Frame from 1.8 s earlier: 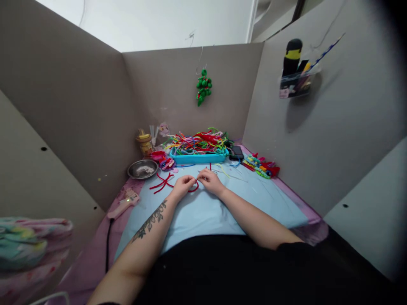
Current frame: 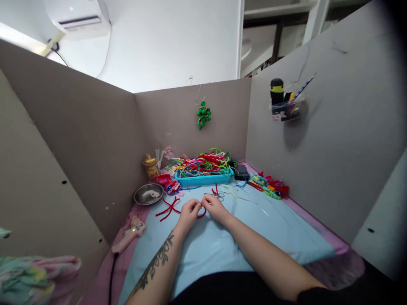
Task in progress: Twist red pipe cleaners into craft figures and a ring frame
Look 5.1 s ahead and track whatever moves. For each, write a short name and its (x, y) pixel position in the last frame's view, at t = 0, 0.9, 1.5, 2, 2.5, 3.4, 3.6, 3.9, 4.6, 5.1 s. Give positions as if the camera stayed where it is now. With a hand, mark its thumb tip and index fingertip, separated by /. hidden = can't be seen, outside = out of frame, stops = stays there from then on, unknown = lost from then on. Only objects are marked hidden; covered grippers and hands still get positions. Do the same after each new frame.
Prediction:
red six-armed pipe cleaner figure: (171, 208) (171, 208) (171, 208) (172, 207) (173, 205) (205, 202) (205, 203) (204, 204) (201, 199) (198, 202)
left hand: (201, 203)/(202, 209) (198, 204)/(199, 207) (200, 205)/(202, 208) (167, 199)/(167, 197) (174, 208)/(171, 207) (204, 201)/(204, 206) (197, 201)/(201, 202) (191, 200)/(193, 193) (197, 204)/(202, 205) (198, 201)/(199, 210)
right hand: (203, 201)/(204, 206) (202, 203)/(203, 207) (203, 203)/(204, 207) (206, 200)/(205, 203) (210, 198)/(208, 201) (203, 197)/(204, 200) (206, 194)/(208, 198) (205, 196)/(206, 198) (201, 201)/(206, 200) (201, 205)/(201, 206)

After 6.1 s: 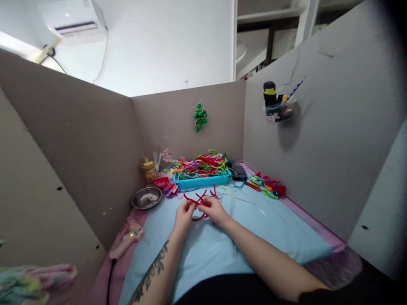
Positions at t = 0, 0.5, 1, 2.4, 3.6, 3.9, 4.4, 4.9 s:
left hand: (196, 203)/(196, 205) (199, 205)/(198, 205) (192, 201)/(191, 207) (199, 206)/(200, 208) (199, 205)/(199, 206) (200, 205)/(200, 208) stops
right hand: (198, 206)/(201, 208) (199, 206)/(203, 208) (203, 198)/(203, 204) (200, 203)/(201, 202) stops

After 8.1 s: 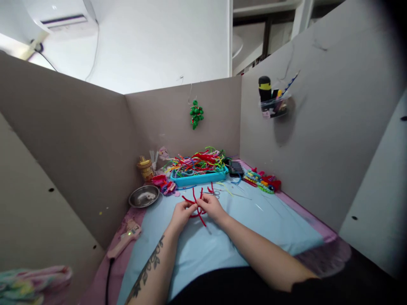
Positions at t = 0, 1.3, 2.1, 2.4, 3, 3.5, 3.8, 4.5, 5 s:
red six-armed pipe cleaner figure: (196, 205) (196, 205) (187, 199) (188, 200) (188, 200) (191, 201) (195, 204) stops
left hand: (198, 205)/(198, 207) (195, 206)/(196, 209) (186, 198)/(186, 203) (189, 199)/(188, 202) (188, 199)/(186, 204) (192, 201)/(191, 203) (196, 204)/(197, 204) (195, 204)/(196, 210) (195, 203)/(195, 207)
right hand: (197, 200)/(202, 205) (199, 200)/(198, 191) (196, 200)/(195, 202) (199, 201)/(199, 205) (199, 201)/(198, 205) (196, 201)/(195, 201) (195, 203)/(197, 205) (195, 203)/(200, 205) (198, 198)/(199, 202)

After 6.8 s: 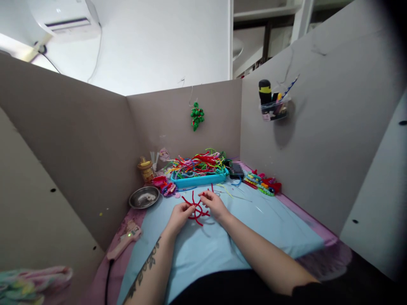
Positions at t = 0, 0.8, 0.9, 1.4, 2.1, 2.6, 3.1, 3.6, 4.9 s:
red six-armed pipe cleaner figure: (194, 206) (187, 201) (186, 201) (193, 203) (193, 204) (194, 205) (194, 205) (194, 205) (192, 203)
left hand: (196, 206)/(193, 213) (187, 200)/(186, 205) (186, 199)/(186, 203) (191, 203)/(192, 205) (193, 204)/(193, 208) (195, 205)/(195, 209) (195, 206)/(195, 210) (195, 206)/(195, 210) (192, 202)/(191, 208)
right hand: (201, 197)/(200, 197) (207, 212)/(206, 215) (205, 206)/(205, 208) (197, 205)/(196, 204) (198, 205)/(193, 206) (198, 205)/(193, 201) (196, 207)/(192, 201) (197, 206)/(197, 203) (196, 206)/(196, 208)

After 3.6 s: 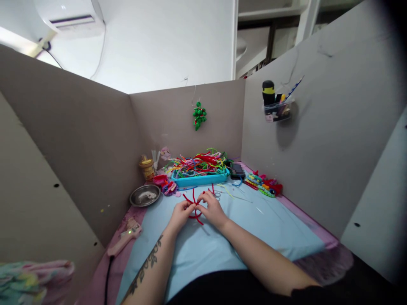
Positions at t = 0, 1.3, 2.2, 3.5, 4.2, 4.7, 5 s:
right hand: (197, 205)/(197, 202) (197, 205)/(196, 207) (198, 204)/(196, 206) (196, 203)/(196, 206) (198, 204)/(198, 208) (199, 197)/(197, 202) (195, 203)/(196, 203)

